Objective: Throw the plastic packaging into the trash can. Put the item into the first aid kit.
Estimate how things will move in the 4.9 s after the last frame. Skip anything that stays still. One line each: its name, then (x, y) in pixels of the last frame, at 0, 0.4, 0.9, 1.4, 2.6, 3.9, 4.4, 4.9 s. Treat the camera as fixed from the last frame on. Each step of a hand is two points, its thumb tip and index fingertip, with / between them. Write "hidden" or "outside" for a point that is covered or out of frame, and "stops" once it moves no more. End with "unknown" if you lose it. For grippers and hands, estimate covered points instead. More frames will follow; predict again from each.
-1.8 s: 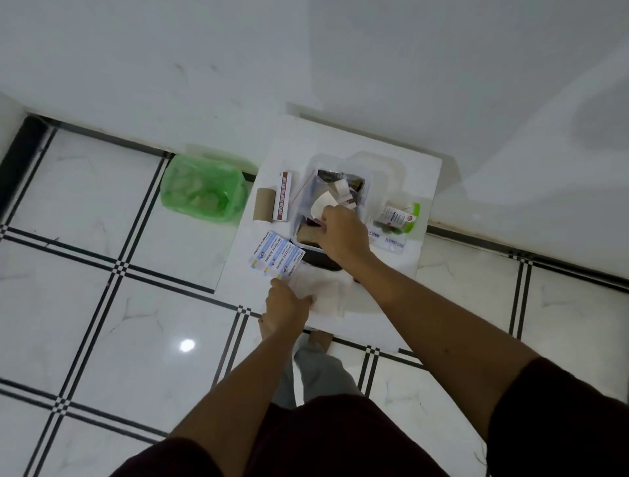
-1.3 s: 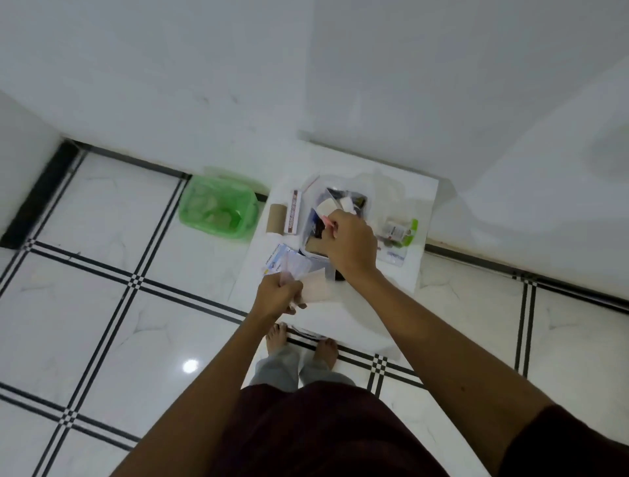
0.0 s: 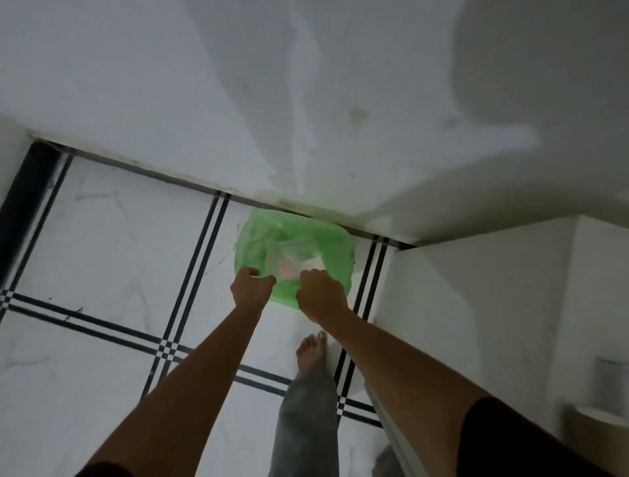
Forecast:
clear plastic wrapper with beige patch: (282, 264) (292, 275) hidden hidden hidden hidden hidden hidden
tan bandage roll: (599, 438) (599, 438) hidden hidden outside outside outside outside
left hand: (275, 279)/(263, 274) (290, 290)/(284, 276) outside unknown
right hand: (307, 288)/(307, 281) (325, 306)/(324, 304) outside unknown

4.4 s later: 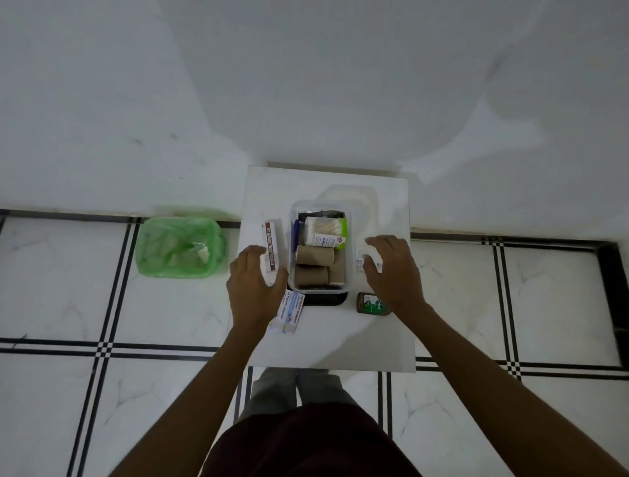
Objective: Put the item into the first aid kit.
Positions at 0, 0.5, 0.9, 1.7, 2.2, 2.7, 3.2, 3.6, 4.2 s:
slim white and red ointment box: (270, 245) (271, 242) (259, 242) (299, 236) (301, 235) (304, 241) (302, 250) stops
brown bottle with green label: (374, 304) (368, 303) (374, 296) (311, 277) (319, 283) stops
left hand: (282, 265)/(265, 252) (277, 249)/(257, 247) (273, 250)/(261, 260) (309, 243)/(285, 208) (312, 240)/(296, 204) (309, 241)/(295, 215) (302, 265)/(295, 226) (292, 315)/(263, 286) (294, 318)/(261, 290)
right hand: (368, 257)/(368, 241) (370, 316)/(363, 290) (368, 312)/(367, 284) (320, 278)/(307, 265) (317, 255)/(318, 250) (333, 255)/(334, 253) (337, 259)/(334, 260) (374, 272)/(374, 254) (360, 285)/(378, 259)

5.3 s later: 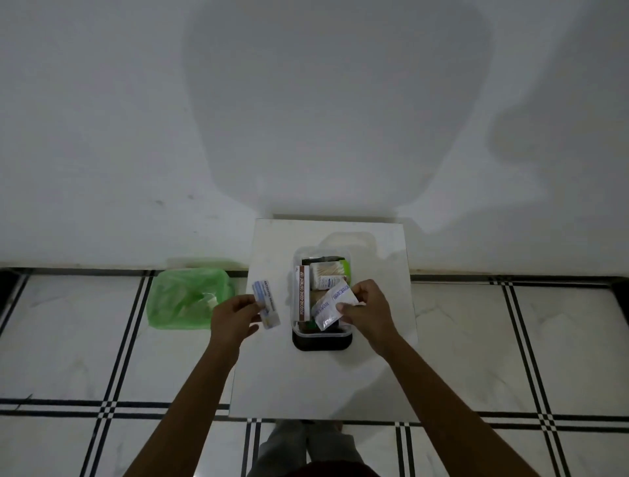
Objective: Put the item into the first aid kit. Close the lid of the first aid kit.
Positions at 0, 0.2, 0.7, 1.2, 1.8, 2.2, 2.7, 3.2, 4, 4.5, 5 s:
green and white cotton swab pack: (330, 274) (330, 274) (330, 274) (330, 274) (330, 274) (330, 274) (310, 268) hidden hidden hidden hidden
slim white and red ointment box: (303, 293) (303, 293) (303, 293) (303, 293) (303, 293) (303, 293) (283, 290) hidden hidden hidden hidden
strip of blue and white adhesive bandages: (264, 303) (280, 279) (300, 281) (313, 284) (321, 324) (323, 326) (311, 325) hidden hidden hidden hidden
white sachet with blue print: (333, 304) (333, 304) (336, 303) (332, 306) (331, 297) (328, 297) (313, 294) hidden hidden hidden hidden
clear plastic first aid box: (322, 292) (322, 292) (322, 292) (322, 292) (322, 292) (322, 293) (305, 291) (308, 290) (317, 291) stops
black lid with first aid label: (322, 342) (322, 342) (322, 342) (322, 342) (322, 342) (322, 342) (355, 295) (326, 285) (316, 285) stops
left hand: (261, 305)/(263, 300) (276, 279)/(278, 279) (292, 278)/(297, 278) (305, 283)/(309, 282) (313, 293)/(303, 279) (287, 299)/(295, 295) (270, 304)/(281, 294) (286, 288)/(291, 286) (292, 292)/(287, 277) (291, 296)/(284, 281) (298, 299)/(290, 287)
right hand: (339, 306)/(351, 295) (343, 304)/(355, 292) (353, 292)/(349, 283) (345, 292)/(344, 281) (337, 314)/(342, 306) (351, 313)/(360, 310) (367, 301)/(372, 290) (291, 306)/(295, 291) (343, 288)/(347, 296) stops

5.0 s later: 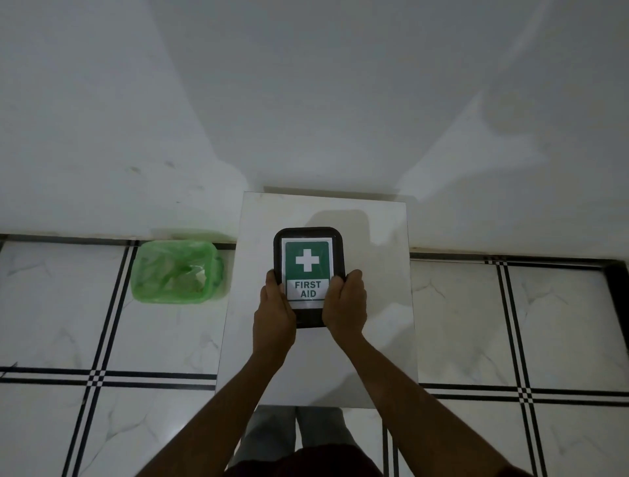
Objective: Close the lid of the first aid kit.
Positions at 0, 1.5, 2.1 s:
black lid with first aid label: (309, 277) (307, 264) (308, 270)
left hand: (288, 288)/(280, 273) (298, 251)/(273, 222) (299, 278)/(288, 249)
right hand: (338, 273)/(342, 284) (307, 249)/(334, 225) (325, 270)/(342, 247)

